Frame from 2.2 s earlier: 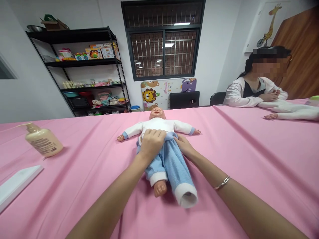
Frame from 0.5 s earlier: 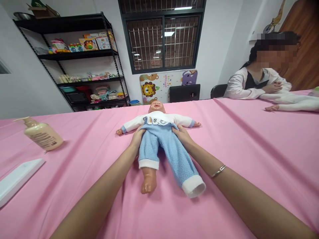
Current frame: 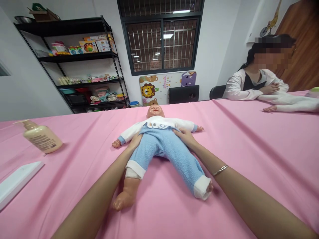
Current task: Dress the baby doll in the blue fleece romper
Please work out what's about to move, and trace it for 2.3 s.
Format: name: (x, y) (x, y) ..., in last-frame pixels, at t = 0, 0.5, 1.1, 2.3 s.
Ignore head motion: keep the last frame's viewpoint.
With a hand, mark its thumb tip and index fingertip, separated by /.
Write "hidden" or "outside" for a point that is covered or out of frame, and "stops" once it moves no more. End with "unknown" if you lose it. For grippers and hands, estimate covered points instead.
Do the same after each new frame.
right hand: (171, 129)/(173, 133) (177, 125)/(172, 125) (170, 124)/(170, 121) (173, 124)/(174, 118)

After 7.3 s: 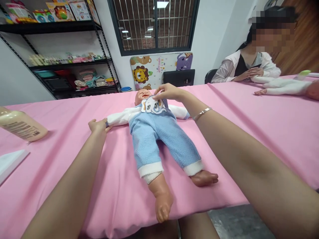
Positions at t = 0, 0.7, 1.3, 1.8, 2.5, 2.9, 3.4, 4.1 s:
blue fleece romper: (157, 129) (156, 132) (156, 129) (163, 133) (164, 135) (165, 134) (162, 138) (161, 135)
left hand: (107, 121)/(100, 118) (136, 123)/(131, 127) (133, 114)/(133, 121) (170, 113)/(175, 115) (169, 108)/(169, 97) (169, 109)/(171, 99) (174, 113)/(175, 112) (167, 110)/(164, 106)
right hand: (153, 100)/(155, 98) (172, 120)/(172, 125) (170, 110)/(170, 111) (177, 112)/(176, 112) (182, 103)/(197, 88) (172, 111)/(166, 109) (174, 105)/(172, 106) (163, 112)/(162, 101)

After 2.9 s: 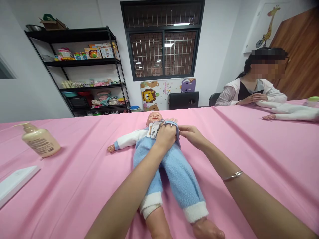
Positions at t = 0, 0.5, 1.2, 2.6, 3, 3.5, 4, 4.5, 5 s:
blue fleece romper: (170, 157) (167, 163) (167, 158) (163, 150) stops
left hand: (174, 133)/(176, 122) (180, 137)/(180, 136) (173, 134)/(170, 130) (142, 140)/(139, 138) (143, 138)/(143, 139) (141, 136)/(140, 140) (143, 137)/(137, 135) (144, 141)/(140, 137) (144, 138)/(142, 140)
right hand: (177, 135)/(171, 133) (180, 127)/(178, 128) (169, 134)/(168, 123) (154, 204)/(156, 198) (144, 224)/(152, 224) (176, 133)/(177, 133) (173, 137)/(174, 131) (169, 200)/(164, 206) (160, 205)/(162, 208)

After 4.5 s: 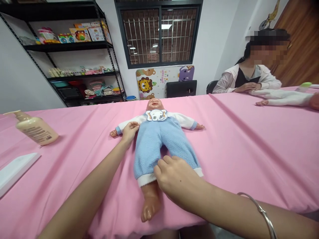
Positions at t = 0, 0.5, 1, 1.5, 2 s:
left hand: (141, 127)/(138, 124) (141, 124)/(140, 127) (143, 122)/(138, 129) (144, 137)/(144, 132) (150, 135)/(149, 124)
right hand: (166, 175)/(162, 179) (158, 178)/(160, 180) (161, 126)/(161, 119) (174, 132)/(173, 128) (171, 131)/(171, 125)

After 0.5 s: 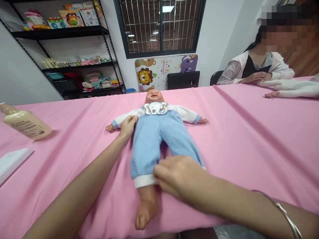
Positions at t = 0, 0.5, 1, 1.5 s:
left hand: (139, 117)/(137, 120) (141, 115)/(136, 123) (143, 132)/(142, 126) (149, 130)/(147, 118)
right hand: (157, 177)/(159, 179) (161, 120)/(160, 112) (174, 126)/(173, 122) (171, 125)/(171, 119)

